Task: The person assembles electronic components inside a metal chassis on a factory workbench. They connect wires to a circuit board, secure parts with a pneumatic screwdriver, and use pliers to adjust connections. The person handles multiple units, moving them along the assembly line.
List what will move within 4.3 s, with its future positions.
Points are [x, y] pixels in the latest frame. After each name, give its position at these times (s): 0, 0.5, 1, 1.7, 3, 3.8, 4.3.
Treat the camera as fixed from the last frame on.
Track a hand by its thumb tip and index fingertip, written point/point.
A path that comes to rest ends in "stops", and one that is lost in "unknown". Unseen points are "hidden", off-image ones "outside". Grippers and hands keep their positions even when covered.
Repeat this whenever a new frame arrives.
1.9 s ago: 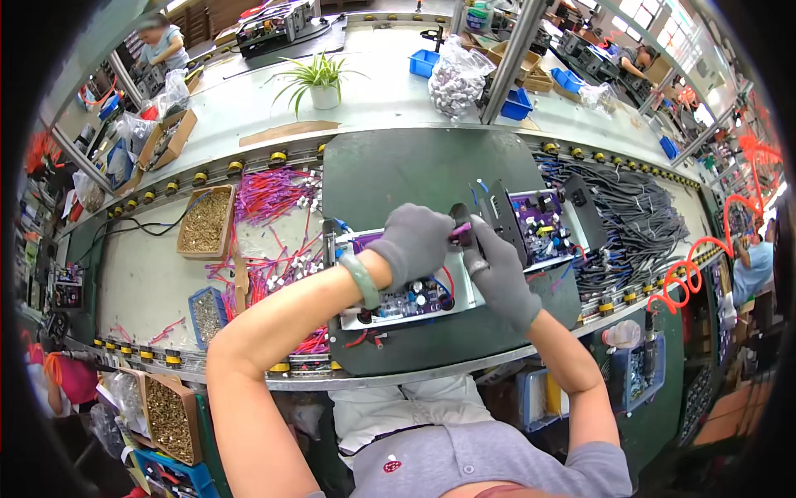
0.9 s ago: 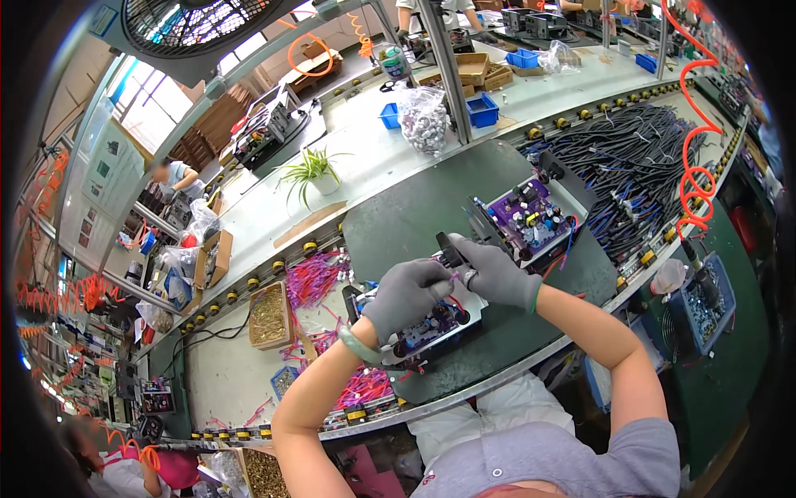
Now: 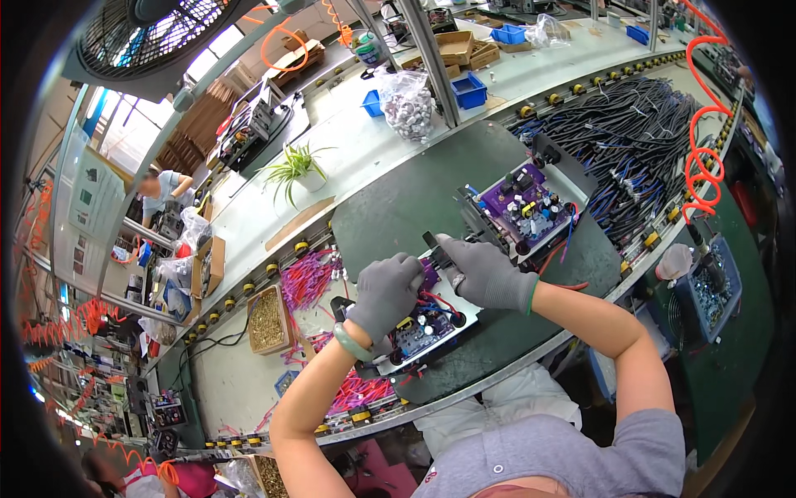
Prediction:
metal chassis with purple circuit board: [408, 315] [406, 317] [321, 361] stops
metal chassis with purple circuit board: [524, 203] [524, 203] [520, 209] [431, 267] [436, 267] stops
left hand: [418, 275]/[417, 271] [424, 271]/[421, 269] [489, 227]/[461, 189] [385, 280]/[348, 250] [382, 270]/[365, 276] stops
right hand: [453, 270]/[444, 234] [451, 276]/[442, 240] [559, 160]/[562, 133] [472, 250]/[479, 196] [428, 220]/[417, 218] [446, 216]/[445, 215] [446, 218]/[440, 220]

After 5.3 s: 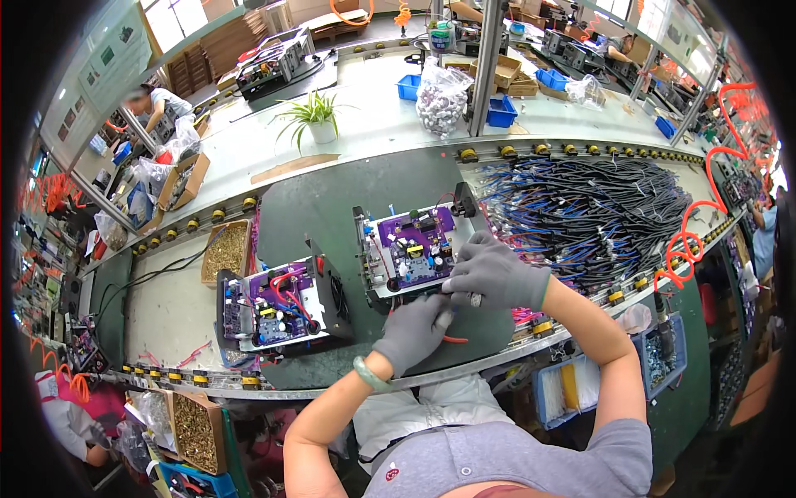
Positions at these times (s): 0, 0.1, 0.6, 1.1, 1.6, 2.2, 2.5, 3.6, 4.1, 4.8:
left hand: [448, 312]/[444, 306] [449, 319]/[448, 314] [443, 268]/[437, 261] [451, 299]/[448, 269] [448, 299]/[451, 274] [443, 303]/[445, 275] [449, 284]/[448, 261] [465, 314]/[463, 292] [468, 314]/[465, 295] [389, 259]/[376, 242]
right hand: [458, 298]/[450, 289] [455, 302]/[446, 294] [450, 266]/[450, 255] [458, 238]/[455, 237] [459, 246]/[457, 243] [452, 245]/[444, 213] [461, 224]/[457, 223] [461, 230]/[458, 230] [461, 237]/[455, 237] [406, 279]/[404, 262]

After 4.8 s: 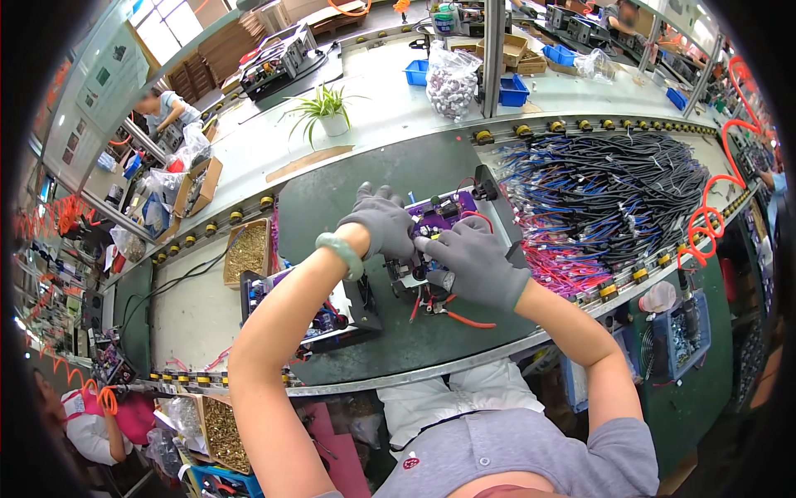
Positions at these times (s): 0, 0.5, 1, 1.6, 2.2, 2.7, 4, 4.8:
left hand: [413, 249]/[399, 232] [412, 236]/[419, 228] [407, 195]/[400, 192] [409, 197]/[407, 198] [405, 195]/[403, 197] [404, 198]/[400, 200] [376, 214]/[378, 209] [384, 231]/[382, 221]
right hand: [433, 267]/[430, 251] [425, 264]/[423, 255] [423, 255]/[423, 235] [411, 260]/[414, 252] [414, 251]/[417, 244] [426, 264]/[423, 262] [394, 226]/[387, 230] [405, 225]/[399, 216]

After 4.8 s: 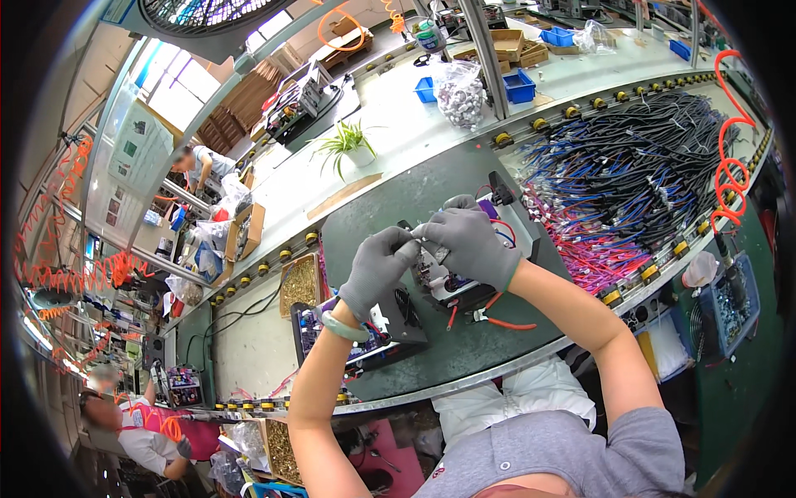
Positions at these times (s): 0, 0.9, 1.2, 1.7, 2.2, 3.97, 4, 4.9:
left hand: [412, 250]/[411, 242] [414, 251]/[421, 248] [414, 249]/[422, 249] [420, 236]/[412, 225] [405, 230]/[395, 226] [413, 278]/[407, 275] stops
right hand: [430, 242]/[423, 235] [443, 247]/[437, 245] [440, 255]/[439, 252] [442, 242]/[436, 238] [431, 235]/[426, 233] [521, 205]/[516, 198] [544, 180]/[538, 174] [599, 263]/[599, 260]

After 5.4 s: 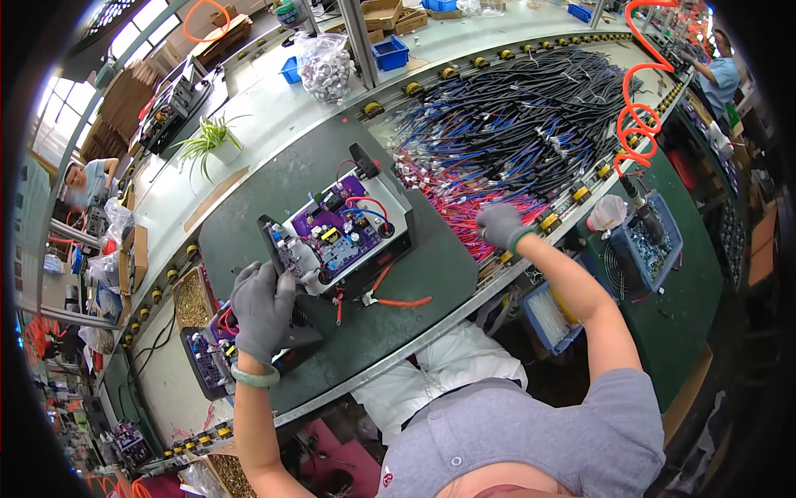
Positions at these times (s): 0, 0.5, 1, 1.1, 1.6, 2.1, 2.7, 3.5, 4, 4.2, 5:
short red wire with pink terminals: hidden [476, 155] [297, 174] [304, 192] [323, 191] [329, 192] [334, 198] [328, 194] [329, 192] [323, 181] [342, 198]
short red wire with pink terminals: hidden [482, 154] [354, 141] [332, 159] [354, 178] [347, 186] [341, 198] [351, 199] [341, 201] [337, 176] [336, 177]
left hand: [286, 275]/[281, 268] [298, 255]/[279, 224] [317, 179]/[319, 180] [318, 192]/[323, 190] [336, 204]/[336, 200] [341, 209]/[337, 205] [346, 215]/[343, 214] [340, 212]/[338, 210] [343, 210]/[340, 208] [342, 202]/[339, 202] [346, 216]/[342, 214]
right hand: [479, 232]/[484, 227] [482, 187]/[482, 189] [350, 160]/[346, 164] [345, 175]/[339, 167] [358, 197]/[355, 190] [358, 202]/[357, 193] [376, 206]/[367, 202] [367, 207]/[372, 199] [364, 207]/[367, 203] [346, 189]/[353, 186] [342, 188]/[348, 187]

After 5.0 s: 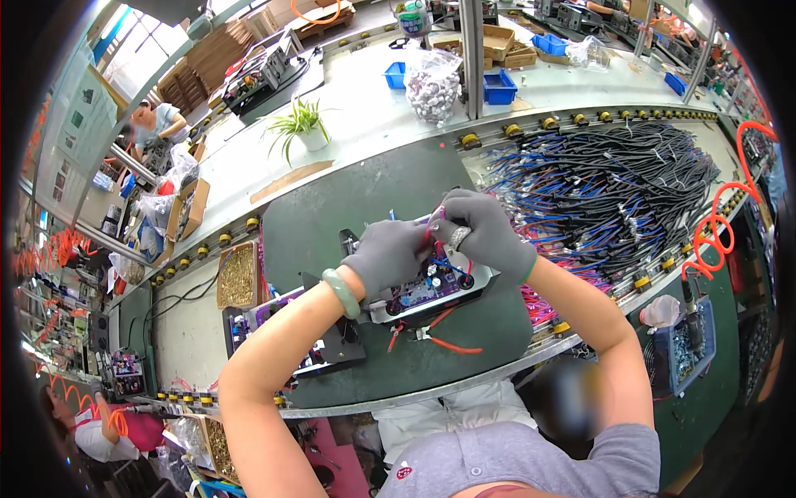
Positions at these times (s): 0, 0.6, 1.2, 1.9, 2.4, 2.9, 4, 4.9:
metal chassis with purple circuit board: [292, 332] [292, 332] [292, 332] [292, 332] [292, 332] [292, 332] [342, 315] [386, 283]
metal chassis with purple circuit board: [420, 269] [422, 265] [427, 263] [424, 262] [423, 265] [420, 266] [480, 236] [502, 220]
short red wire with pink terminals: [428, 232] [445, 216] [455, 207] [441, 217] [449, 217] [451, 215] hidden hidden
short red wire with pink terminals: [437, 218] [453, 215] [457, 204] [449, 212] [449, 212] hidden hidden hidden
left hand: [427, 251]/[424, 246] [468, 222]/[465, 221] [449, 219]/[451, 219] [448, 223]/[444, 216] [441, 222]/[437, 223] [446, 213]/[448, 212] [258, 315]/[288, 314] [312, 317]/[308, 313]
right hand: [436, 227]/[442, 227] [467, 212]/[468, 207] [484, 218]/[478, 202] [477, 216]/[476, 189] [474, 220]/[473, 191] [472, 221]/[470, 195] [538, 187]/[524, 170] [551, 178]/[540, 164]

